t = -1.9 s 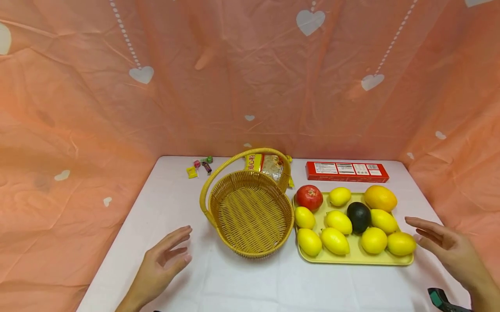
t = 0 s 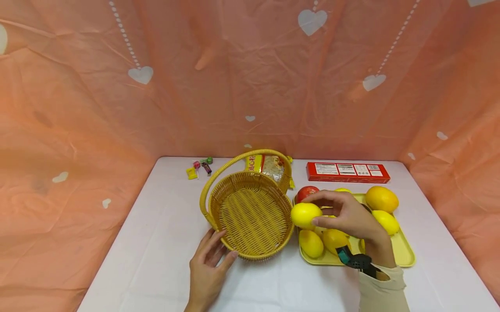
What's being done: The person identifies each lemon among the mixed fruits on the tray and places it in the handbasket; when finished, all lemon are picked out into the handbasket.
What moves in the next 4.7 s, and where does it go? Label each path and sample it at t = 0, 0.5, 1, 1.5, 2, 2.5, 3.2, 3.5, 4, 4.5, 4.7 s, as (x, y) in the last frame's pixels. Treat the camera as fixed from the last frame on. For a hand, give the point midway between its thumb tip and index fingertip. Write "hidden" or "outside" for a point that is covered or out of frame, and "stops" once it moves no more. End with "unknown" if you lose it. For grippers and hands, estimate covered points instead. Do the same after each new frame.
yellow lemon: (306, 215) (262, 231) (242, 234) stops
yellow lemon: (376, 242) (376, 242) (376, 242) (376, 242) (376, 242) (379, 242) (366, 235) (330, 231) (279, 234) (256, 242) (246, 241)
right hand: (305, 212) (257, 228) (246, 231) (317, 222) (373, 231) (377, 237) (363, 232) (327, 227) (275, 233) (249, 242) (240, 240)

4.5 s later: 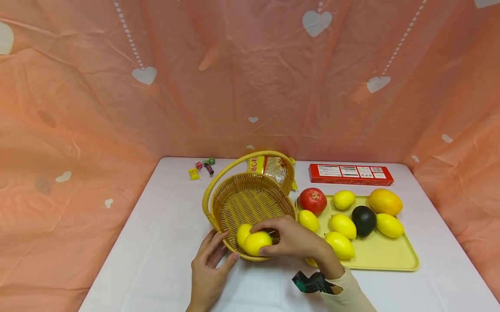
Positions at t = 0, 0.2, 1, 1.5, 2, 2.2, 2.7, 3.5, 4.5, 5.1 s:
yellow lemon: (258, 244) (248, 243) stops
yellow lemon: (389, 225) (389, 225) (389, 225) (389, 225) (389, 225) (389, 226) (388, 226) (346, 224) (258, 245) (252, 243)
right hand: (251, 244) (242, 241) (328, 221) (392, 224) (396, 219) (392, 222) (388, 223) (348, 221) (253, 242) (244, 236)

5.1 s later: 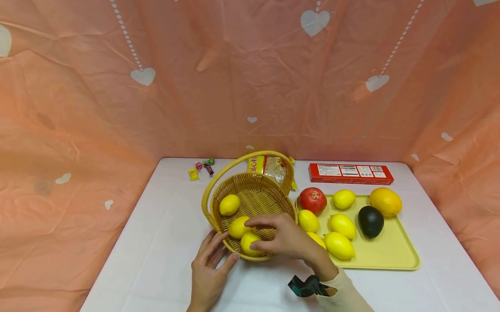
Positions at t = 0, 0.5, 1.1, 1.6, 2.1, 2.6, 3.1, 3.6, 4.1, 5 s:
yellow lemon: (251, 244) (238, 232) stops
yellow lemon: (340, 245) (340, 245) (340, 245) (337, 242) (339, 240) (308, 234) (262, 243) (245, 240) (256, 237) (256, 237)
right hand: (244, 236) (300, 228) (351, 241) (339, 241) (340, 237) (312, 231) (262, 241) (244, 241) (286, 226) (351, 224)

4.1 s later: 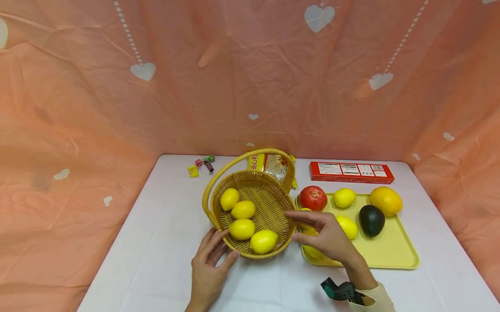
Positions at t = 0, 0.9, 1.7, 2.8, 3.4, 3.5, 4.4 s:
yellow lemon: (346, 227) (346, 227) (329, 232) (292, 228) (254, 240) (250, 239) (267, 208)
right hand: (287, 225) (352, 223) (333, 228) (288, 226) (249, 241) (245, 240) (326, 237)

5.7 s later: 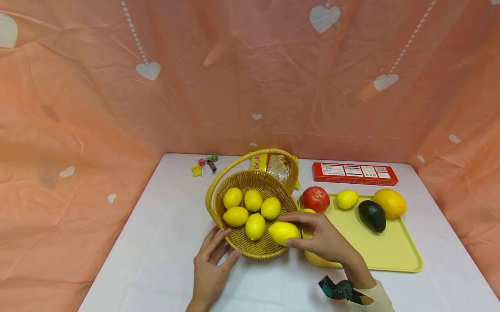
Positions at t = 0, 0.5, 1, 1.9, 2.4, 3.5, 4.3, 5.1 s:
yellow lemon: (284, 233) (254, 243) (274, 231) stops
yellow lemon: (309, 212) (309, 212) (309, 212) (309, 212) (312, 227) (266, 240) (247, 240) (247, 240)
right hand: (279, 231) (249, 239) (294, 223) (317, 217) (310, 225) (261, 240) (320, 208) (344, 196)

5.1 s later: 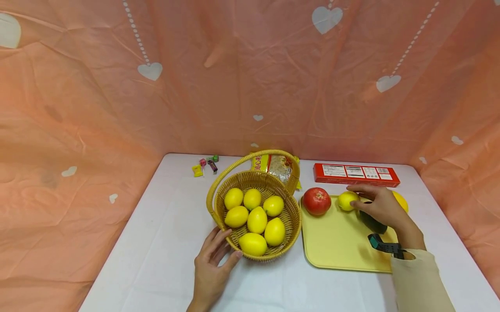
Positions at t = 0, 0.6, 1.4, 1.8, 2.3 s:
yellow lemon: (348, 201) (341, 218) (293, 230) (263, 244) (265, 244)
right hand: (345, 197) (337, 220) (290, 229) (258, 245) (292, 221)

